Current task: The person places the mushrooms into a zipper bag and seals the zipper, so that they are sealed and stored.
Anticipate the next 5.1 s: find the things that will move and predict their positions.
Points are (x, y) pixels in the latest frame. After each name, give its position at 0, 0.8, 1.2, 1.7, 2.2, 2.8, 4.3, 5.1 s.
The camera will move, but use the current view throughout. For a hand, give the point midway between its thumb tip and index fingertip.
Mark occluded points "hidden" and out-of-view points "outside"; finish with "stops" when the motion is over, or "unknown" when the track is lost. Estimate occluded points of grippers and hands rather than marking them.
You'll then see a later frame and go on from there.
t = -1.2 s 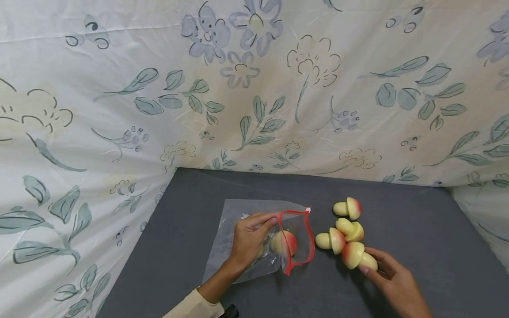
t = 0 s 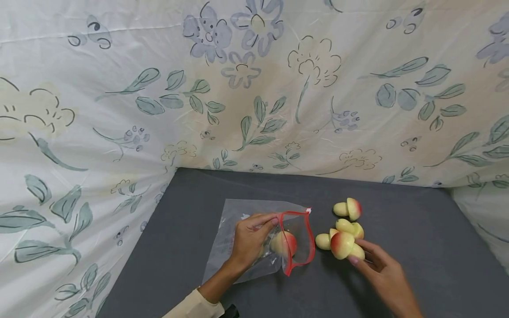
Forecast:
yellow toy mushroom with red cap: (346, 246) (328, 244) (321, 243) (312, 245) (306, 246) (299, 244) (288, 227) (288, 227)
right hand: (353, 247) (336, 245) (330, 245) (319, 248) (312, 248) (303, 246) (305, 243) (329, 241)

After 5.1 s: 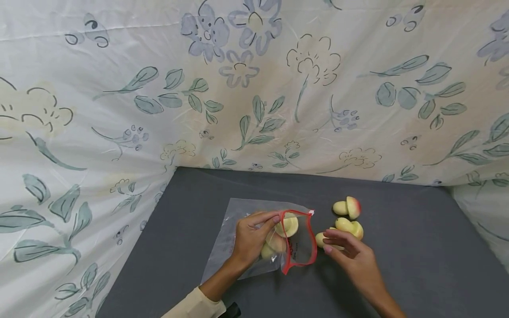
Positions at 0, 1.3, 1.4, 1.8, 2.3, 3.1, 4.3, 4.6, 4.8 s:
right hand: (328, 240) (357, 234) (358, 233) (358, 231) (356, 230) (355, 231) (361, 232) stops

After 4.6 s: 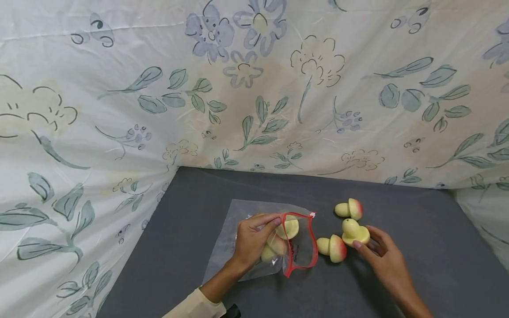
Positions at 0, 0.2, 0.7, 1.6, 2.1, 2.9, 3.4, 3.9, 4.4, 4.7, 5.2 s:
yellow toy mushroom with red cap: (355, 233) (353, 233) (348, 235) (329, 238) (318, 239) (306, 240) (301, 238) (292, 236) (285, 243) stops
right hand: (363, 234) (362, 234) (356, 235) (337, 238) (326, 240) (314, 241) (306, 241) (301, 239) (298, 240) (301, 243) (316, 243)

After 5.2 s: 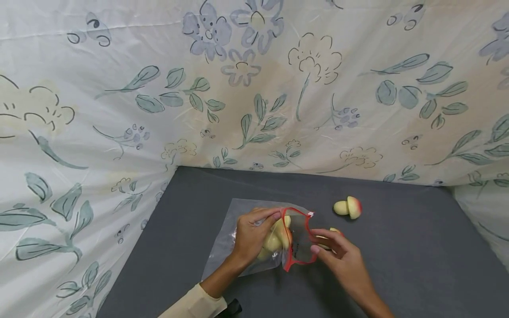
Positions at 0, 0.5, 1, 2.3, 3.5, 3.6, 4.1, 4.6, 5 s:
right hand: (315, 240) (325, 239) (333, 238) (334, 239) (339, 240) stops

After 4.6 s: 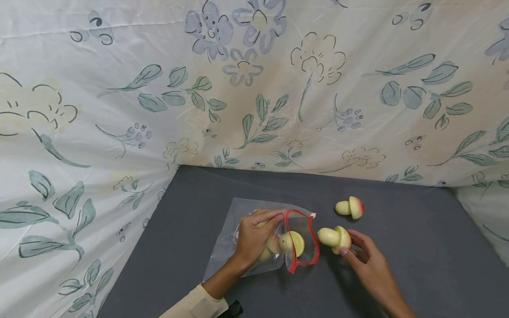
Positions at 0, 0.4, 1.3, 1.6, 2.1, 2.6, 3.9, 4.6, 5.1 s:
yellow toy mushroom with red cap: (335, 238) (331, 238) (319, 238) (315, 237) (306, 236) (294, 225) (282, 228) stops
right hand: (345, 239) (342, 239) (330, 239) (325, 238) (315, 238) (314, 237) (326, 238) (339, 230) (354, 221)

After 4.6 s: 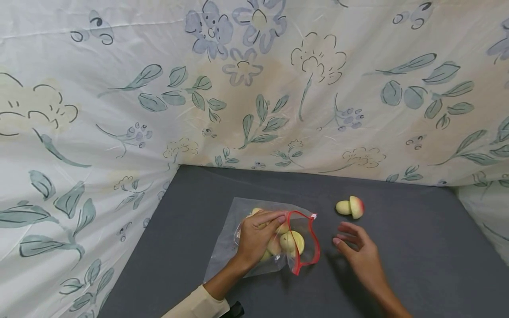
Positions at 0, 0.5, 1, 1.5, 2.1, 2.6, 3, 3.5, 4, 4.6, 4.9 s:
yellow toy mushroom with red cap: (351, 208) (351, 208) (351, 208) (350, 208) (349, 207) (348, 211) (345, 216) (342, 223) (340, 228) (333, 235) (327, 236)
right hand: (339, 230) (355, 221) (359, 215) (357, 206) (357, 207) (356, 210) (353, 216) (352, 223) (349, 227) (343, 236) (336, 237)

